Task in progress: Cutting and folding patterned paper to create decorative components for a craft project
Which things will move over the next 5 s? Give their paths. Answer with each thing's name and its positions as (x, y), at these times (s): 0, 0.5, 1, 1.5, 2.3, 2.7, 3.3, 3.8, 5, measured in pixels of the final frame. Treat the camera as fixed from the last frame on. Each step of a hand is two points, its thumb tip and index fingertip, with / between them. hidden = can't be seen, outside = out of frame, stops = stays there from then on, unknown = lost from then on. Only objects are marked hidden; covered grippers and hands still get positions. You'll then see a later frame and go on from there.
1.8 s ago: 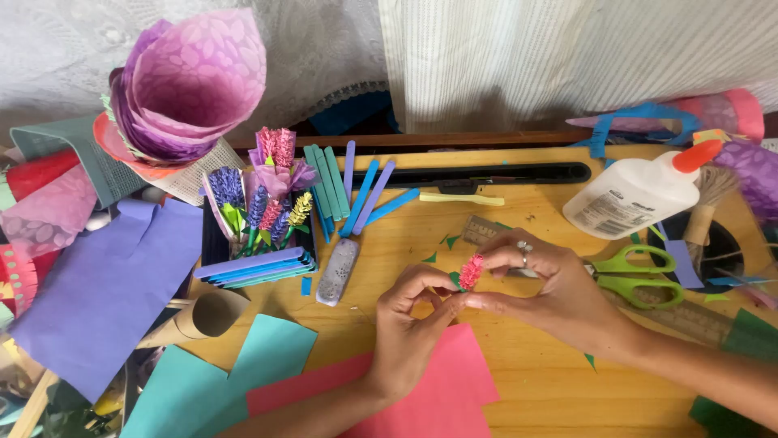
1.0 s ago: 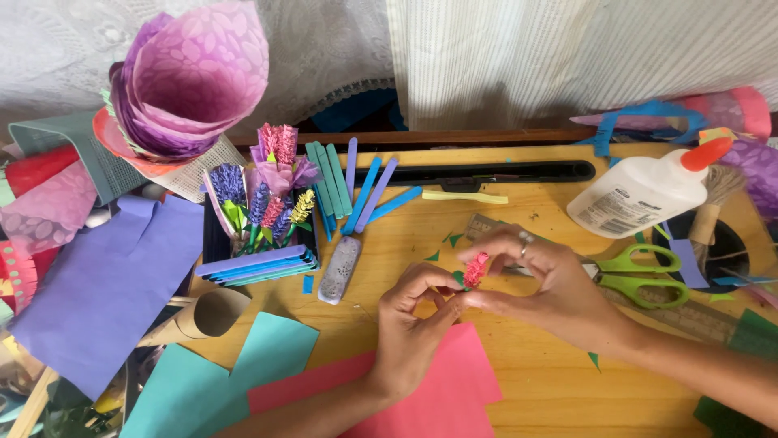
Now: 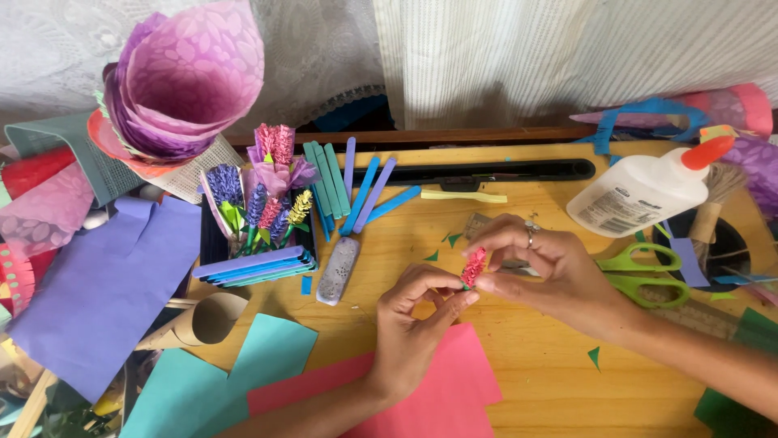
left hand: (473, 295)/(464, 293) (466, 296)/(465, 290) (468, 293)/(467, 290) (476, 297)/(476, 290) (477, 297)/(479, 289) (472, 297)/(476, 292) (472, 296)/(481, 294) (474, 296)/(487, 302) (473, 295)/(476, 288)
right hand: (486, 283)/(472, 261) (465, 302)/(461, 268) (466, 303)/(468, 280) (490, 266)/(474, 257) (476, 288)/(469, 270) (498, 267)/(480, 254) (493, 275)/(475, 258) (500, 270)/(476, 255) (472, 310)/(466, 299)

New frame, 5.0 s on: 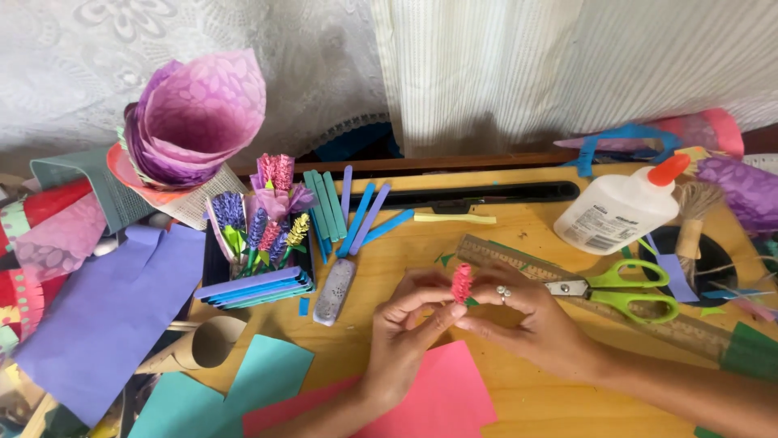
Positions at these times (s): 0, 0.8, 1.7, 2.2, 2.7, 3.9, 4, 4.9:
pink paper hyacinth flower: (462, 285) (352, 211) (279, 232) (304, 241) (298, 237) (276, 230) (272, 224) (223, 242)
left hand: (460, 308)/(464, 301) (333, 236)/(335, 231) (273, 260)/(273, 254) (259, 266)/(263, 256) (263, 274)/(246, 268) (300, 258)/(267, 230) (291, 250)/(266, 245) (266, 265)/(247, 219)
right hand: (460, 324)/(454, 312) (478, 309)/(455, 286) (464, 391)/(438, 376) stops

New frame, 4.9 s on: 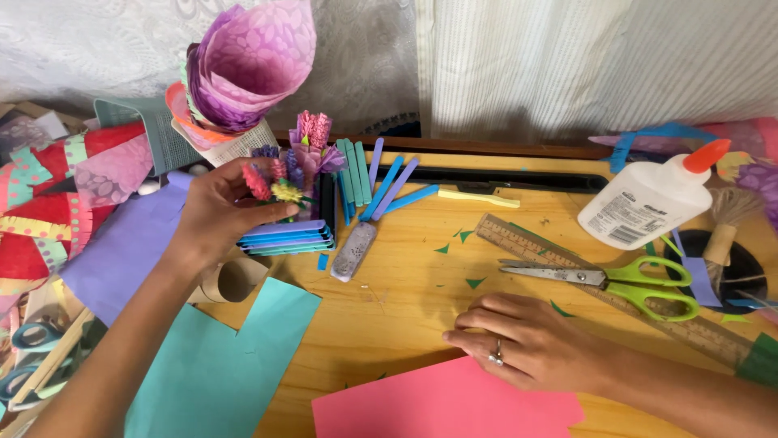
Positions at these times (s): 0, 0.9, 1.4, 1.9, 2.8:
pink paper hyacinth flower: (258, 185) (249, 219) (249, 219) (271, 219) (299, 201)
left hand: (295, 210)/(282, 165) (233, 213)/(230, 170) (225, 230)/(233, 202) (262, 227)/(267, 202) (292, 228)/(288, 165)

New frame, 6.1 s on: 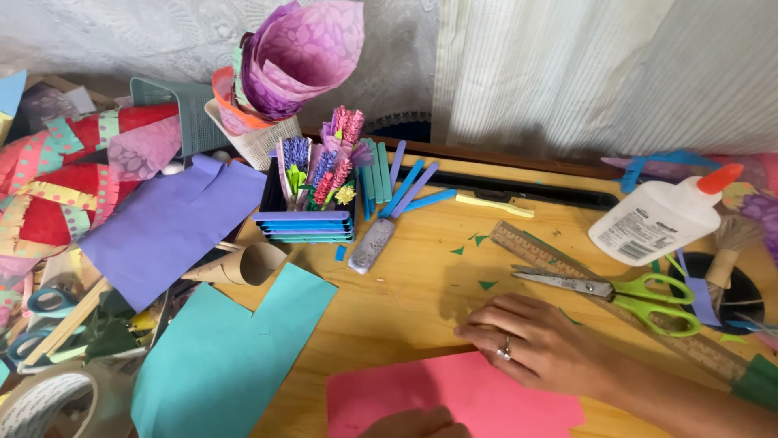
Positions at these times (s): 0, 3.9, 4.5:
right hand: (480, 343)/(460, 333) (502, 295)/(501, 295) (503, 299)/(495, 287)

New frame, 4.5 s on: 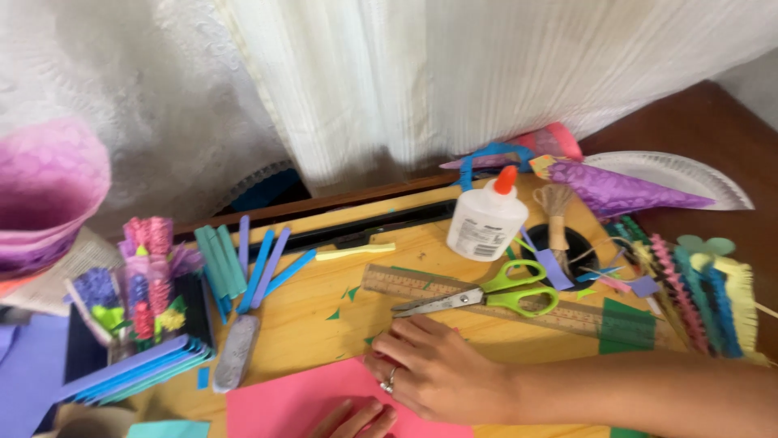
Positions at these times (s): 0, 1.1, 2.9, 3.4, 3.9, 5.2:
purple patterned paper cone with yellow fringe: (611, 190) (611, 190) (598, 193) (614, 173) (656, 259) (419, 324)
right hand: (374, 373)/(368, 357) (376, 377)/(366, 360) (618, 205)/(619, 171) (645, 186)/(650, 172) (680, 285)/(665, 273) (471, 359)/(452, 339)

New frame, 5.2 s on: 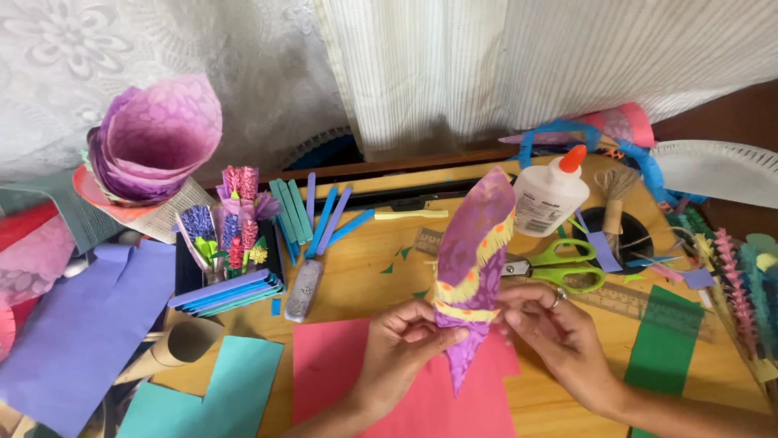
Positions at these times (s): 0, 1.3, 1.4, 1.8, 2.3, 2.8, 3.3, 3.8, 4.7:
purple patterned paper cone with yellow fringe: (469, 280) (491, 284) (486, 286) (477, 283) (473, 314) (486, 308) (498, 288) (491, 284) (477, 290)
left hand: (461, 335)/(453, 329) (493, 376)/(493, 369) (490, 372)/(490, 369) (470, 346)/(474, 329) (465, 337)/(464, 322) (483, 361)/(488, 341) (488, 373)/(489, 371) (493, 374)/(498, 353) (464, 340)/(463, 319)
right hand: (512, 317)/(496, 298) (515, 320)/(509, 331) (512, 325)/(503, 328) (493, 339)/(488, 336) (492, 350)/(479, 335) (517, 321)/(520, 323) (531, 301)/(527, 296) (494, 343)/(485, 341) (497, 329)/(496, 351)

